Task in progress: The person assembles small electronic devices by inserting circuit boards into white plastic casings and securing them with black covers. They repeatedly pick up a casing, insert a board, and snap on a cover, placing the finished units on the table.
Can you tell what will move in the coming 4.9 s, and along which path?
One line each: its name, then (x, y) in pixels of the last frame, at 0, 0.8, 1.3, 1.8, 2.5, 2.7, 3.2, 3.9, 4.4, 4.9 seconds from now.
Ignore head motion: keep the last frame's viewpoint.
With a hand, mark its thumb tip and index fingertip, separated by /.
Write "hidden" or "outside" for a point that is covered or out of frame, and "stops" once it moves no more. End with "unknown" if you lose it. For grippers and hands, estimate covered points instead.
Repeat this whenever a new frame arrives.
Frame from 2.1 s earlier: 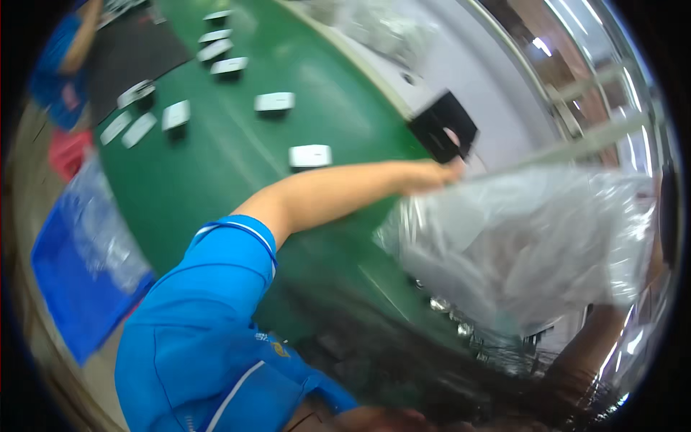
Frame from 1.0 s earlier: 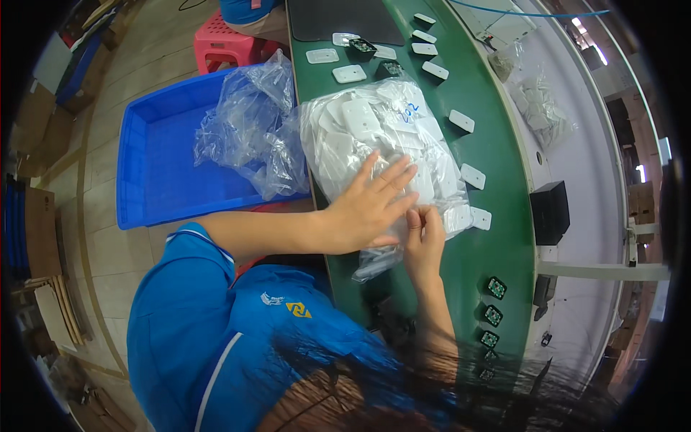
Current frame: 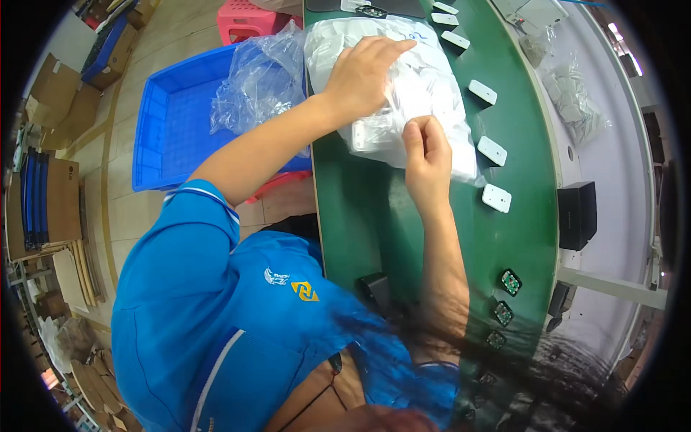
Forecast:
clear bag of white covers: (391, 97) (386, 96) (394, 102) (390, 105) (391, 136) stops
white plastic cover: hidden hidden hidden (416, 133) (431, 167) (410, 224) (412, 304) (450, 337) (459, 337) (453, 310)
small black button: hidden hidden hidden hidden hidden hidden hidden (446, 367) (454, 348) (452, 323)
left hand: (384, 77)/(413, 46) (407, 85)/(431, 68) (363, 70)/(400, 52) (349, 77)/(361, 41) (362, 201)/(379, 155) (390, 226)/(400, 205) (422, 316)/(429, 307) (450, 333)/(458, 344) (447, 347)/(456, 345) (449, 321)/(450, 319)
right hand: (411, 122)/(410, 135) (404, 154)/(388, 134) (444, 171)/(442, 164) (454, 176)/(452, 150) (427, 176)/(434, 161) (421, 246)/(423, 236) (442, 379)/(446, 381) (452, 373)/(452, 375) (455, 351)/(455, 348) (447, 328)/(451, 326)

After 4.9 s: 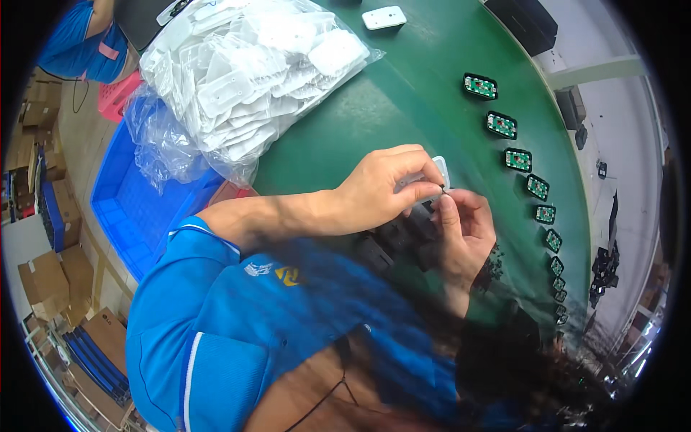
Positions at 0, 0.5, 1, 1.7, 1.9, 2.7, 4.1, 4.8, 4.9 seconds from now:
white plastic cover: (435, 175) (390, 151) (426, 165) (432, 162) (432, 170) (415, 176) (404, 134) (415, 108) (417, 105)
black casing with circuit board: (480, 86) (480, 86) (480, 86) (480, 86) (480, 86) (480, 86) (441, 144) (403, 143) (406, 140)
small black button: (445, 190) (443, 181) (420, 170) (421, 166) hidden hidden (406, 130) hidden hidden
left hand: (433, 190)/(434, 188) (383, 145)/(389, 139) (408, 161)/(411, 154) (411, 169)/(415, 163) (413, 177)/(413, 171) (405, 177)/(402, 175) (384, 128)/(404, 109) (368, 139)/(402, 123) (371, 145)/(402, 121)
right hand: (442, 199)/(446, 194) (440, 191)/(447, 190) (419, 183)/(424, 183) (424, 170)/(426, 180) (426, 173)/(428, 183) (412, 182)/(423, 179) (448, 161)/(456, 133) (413, 153)/(411, 124) (412, 149)/(414, 120)

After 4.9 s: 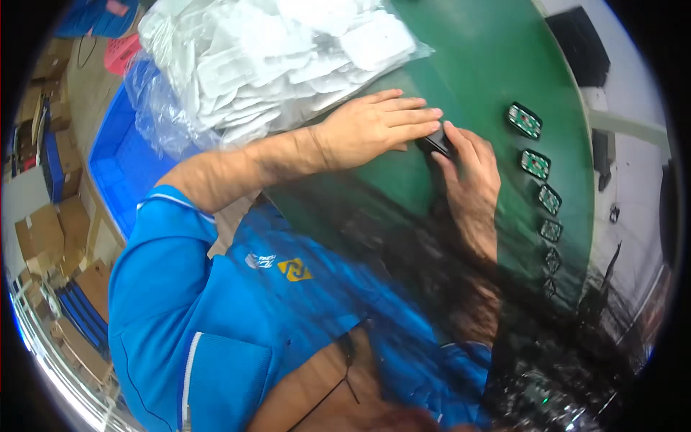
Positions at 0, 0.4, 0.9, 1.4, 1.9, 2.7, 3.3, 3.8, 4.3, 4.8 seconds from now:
white plastic cover: (454, 105) (463, 91) (459, 22) (484, 38) stops
white plastic cover: hidden hidden hidden hidden hidden (443, 214) (471, 216) (476, 229) (453, 227) (456, 229)
black casing with circuit board: (435, 141) (482, 91) (463, 39) (480, 49) stops
small black button: hidden hidden hidden hidden hidden (478, 245) (462, 225) (462, 239) (455, 242) (470, 241)
left hand: (397, 140)/(436, 123) (453, 82)/(457, 61) (456, 22)/(433, 19) outside (254, 38)/(239, 33) (416, 217)/(416, 205) (450, 228)/(468, 226) (452, 243)/(473, 211) (454, 218)/(455, 205) (452, 243)/(475, 242)
right hand: (439, 154)/(449, 125) (503, 144)/(510, 132) (500, 283)/(508, 277) (501, 275)/(503, 277) (509, 278)/(514, 273) (471, 256)/(479, 251) (457, 234)/(461, 230) (462, 247)/(468, 246) stops

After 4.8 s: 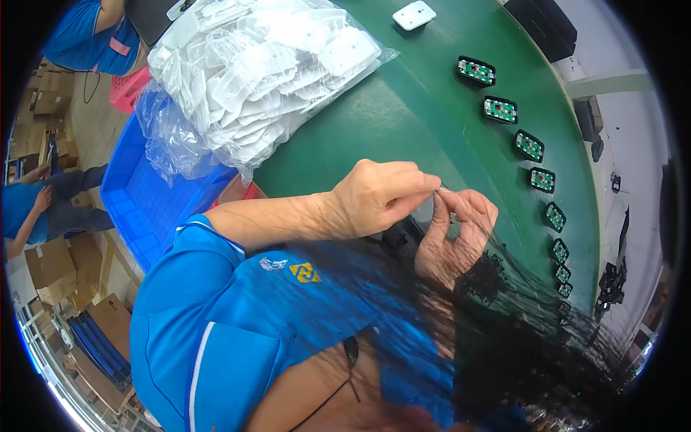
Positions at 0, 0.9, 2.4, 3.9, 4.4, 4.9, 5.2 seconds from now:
white plastic cover: (424, 181) (434, 188) (439, 195) (418, 143) (418, 150) (431, 92) (435, 66)
black casing with circuit board: (476, 70) (476, 70) (476, 70) (484, 163) (448, 158) (425, 158) (436, 151)
left hand: (422, 193)/(442, 182) (425, 194)/(425, 191) (423, 212)/(423, 201) (413, 170)/(416, 136) (402, 145)/(433, 127) (388, 147)/(425, 139) (411, 160)/(433, 134)
right hand: (435, 195)/(443, 191) (425, 205)/(433, 202) (432, 207)/(440, 216) (485, 170)/(496, 156) (454, 179)/(465, 149) (433, 172)/(437, 142) (434, 168)/(443, 139)

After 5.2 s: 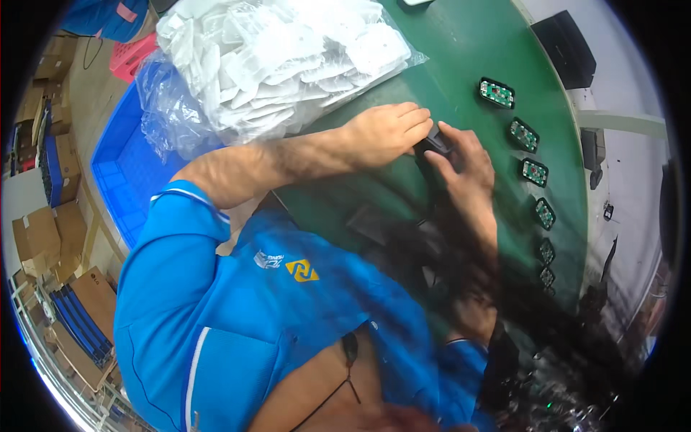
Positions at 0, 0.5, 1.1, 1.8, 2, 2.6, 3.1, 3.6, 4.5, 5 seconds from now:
white plastic cover: (441, 62) (448, 35) (460, 36) stops
white plastic cover: hidden hidden hidden (270, 51) (262, 45) (458, 216) (455, 210) (459, 216) (451, 223) (442, 169)
black casing with circuit board: (434, 141) (443, 43) (457, 46) stops
small black button: hidden hidden hidden hidden hidden hidden (450, 217) (452, 221) (445, 182) (440, 163)
left hand: (408, 147)/(432, 122) (426, 40)/(423, 21) (461, 2)/outside (281, 83)/(272, 58) (259, 71)/(249, 47) (433, 238)/(449, 231) (441, 221)/(449, 205) (440, 218)/(445, 212) (438, 226)/(439, 221) (432, 149)/(437, 146)
right hand: (431, 156)/(442, 128) (561, 194)/(556, 185) (498, 261)/(502, 260) (502, 254)/(502, 253) (500, 248)/(499, 248) (447, 239)/(453, 238) (452, 222)/(458, 224) (453, 228)/(460, 230) (446, 228)/(458, 225) (464, 174)/(474, 167)

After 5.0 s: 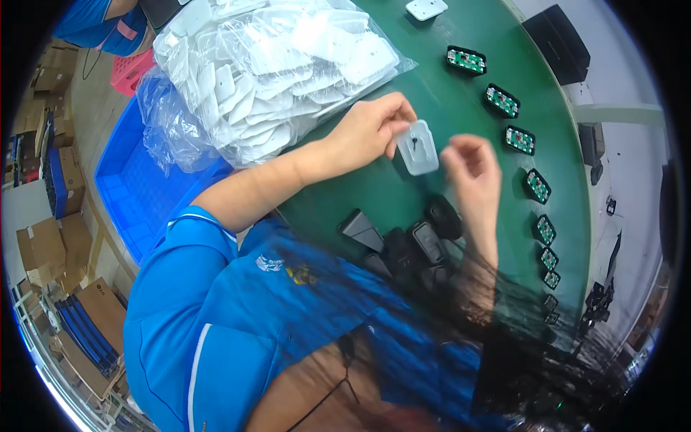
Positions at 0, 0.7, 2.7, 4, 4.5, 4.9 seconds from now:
white plastic cover: (417, 148) (413, 146) hidden (450, 40) stops
white plastic cover: hidden hidden hidden hidden (233, 88) (473, 228)
black casing with circuit board: (466, 60) (478, 149) hidden (447, 53) stops
left hand: (404, 126)/(409, 124) (405, 164)/(410, 121) (422, 31)/(409, 42) (235, 79)/(237, 65) (242, 75)/(237, 69) (432, 239)/(467, 238)
right hand: (442, 151)/(454, 143) (479, 149)/(492, 140) (547, 267)/(550, 262) (500, 282)/(505, 274) (512, 284)/(513, 286) (487, 245)/(504, 246)

